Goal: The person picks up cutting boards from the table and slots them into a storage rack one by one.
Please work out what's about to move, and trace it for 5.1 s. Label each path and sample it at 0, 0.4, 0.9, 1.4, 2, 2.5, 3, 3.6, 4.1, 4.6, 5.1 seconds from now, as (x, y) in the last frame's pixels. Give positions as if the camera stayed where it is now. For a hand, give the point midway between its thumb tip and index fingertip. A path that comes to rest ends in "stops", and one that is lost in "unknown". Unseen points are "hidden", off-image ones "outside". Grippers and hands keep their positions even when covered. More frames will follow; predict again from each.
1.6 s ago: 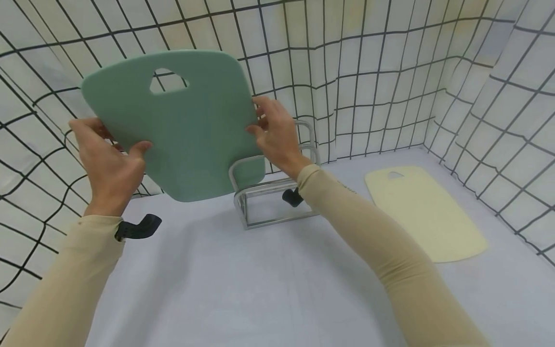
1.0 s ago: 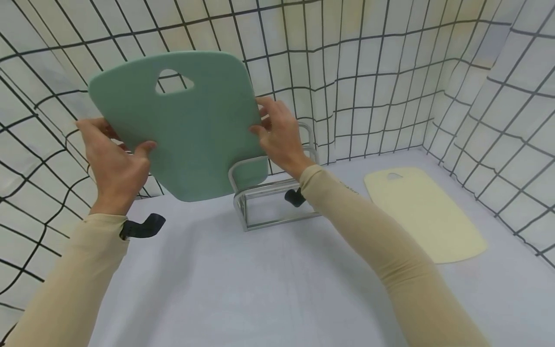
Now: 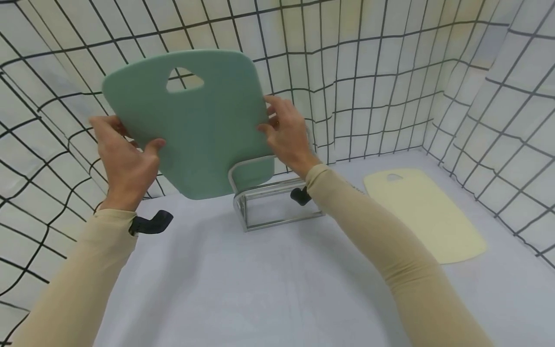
green cutting board: (197, 128) (200, 126) (206, 124) (210, 123) (215, 121) (221, 119) (226, 119) (232, 120) (235, 121) (239, 123) (244, 124)
left hand: (136, 125) (140, 124) (146, 122) (150, 121) (156, 120) (162, 119) (165, 119) (170, 118) (175, 119) (180, 119) (184, 120)
right hand: (250, 113) (254, 112) (260, 110) (263, 108) (268, 106) (274, 105) (278, 104) (283, 105) (286, 106) (289, 107) (293, 108)

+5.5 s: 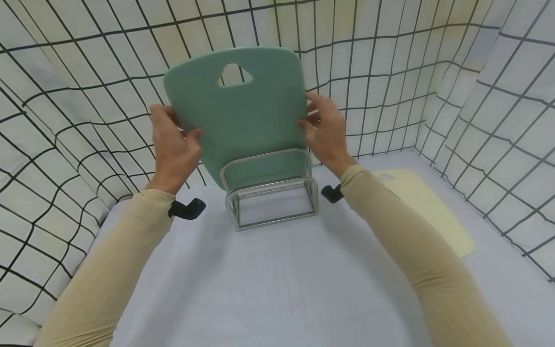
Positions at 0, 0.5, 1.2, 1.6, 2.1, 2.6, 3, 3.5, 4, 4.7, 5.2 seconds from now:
green cutting board: (241, 122) (244, 123) (245, 124) (246, 126) (248, 127) (249, 128) (251, 129) (251, 130) stops
left hand: (179, 119) (182, 120) (184, 123) (186, 123) (188, 124) (190, 124) (191, 124) (193, 125) stops
right hand: (289, 108) (291, 109) (292, 110) (293, 112) (295, 114) (296, 115) (297, 116) stops

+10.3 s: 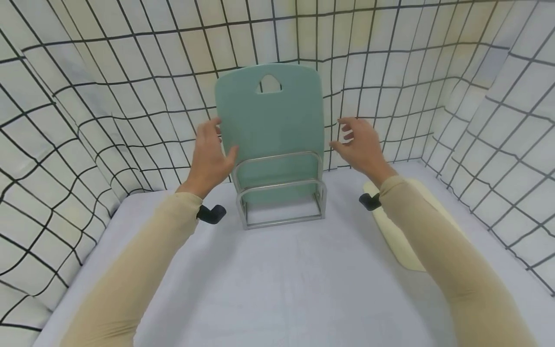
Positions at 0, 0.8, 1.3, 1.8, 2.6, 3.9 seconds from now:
left hand: (219, 133) (266, 156) (305, 176) (338, 190) (352, 198) (358, 206)
right hand: (324, 132) (361, 160) (386, 168) (403, 168) (423, 176) (423, 199)

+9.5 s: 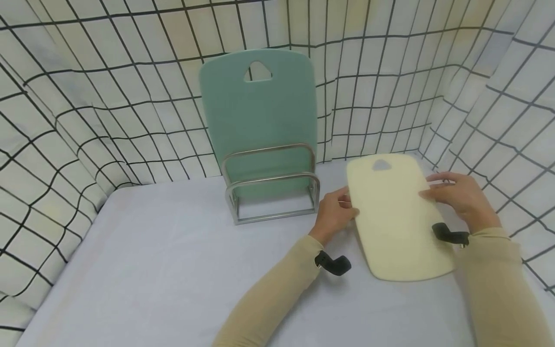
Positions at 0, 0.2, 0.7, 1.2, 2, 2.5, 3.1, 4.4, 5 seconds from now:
cream cutting board: (398, 215) (397, 214) (393, 214) (392, 213) (385, 210) (380, 208) (375, 207) (362, 202) (349, 205)
left hand: (342, 198) (341, 197) (336, 199) (336, 200) (330, 198) (324, 198) (319, 199) (306, 204) (293, 207)
right hand: (412, 186) (412, 185) (407, 184) (407, 182) (404, 178) (399, 175) (396, 174) (386, 171) (375, 173)

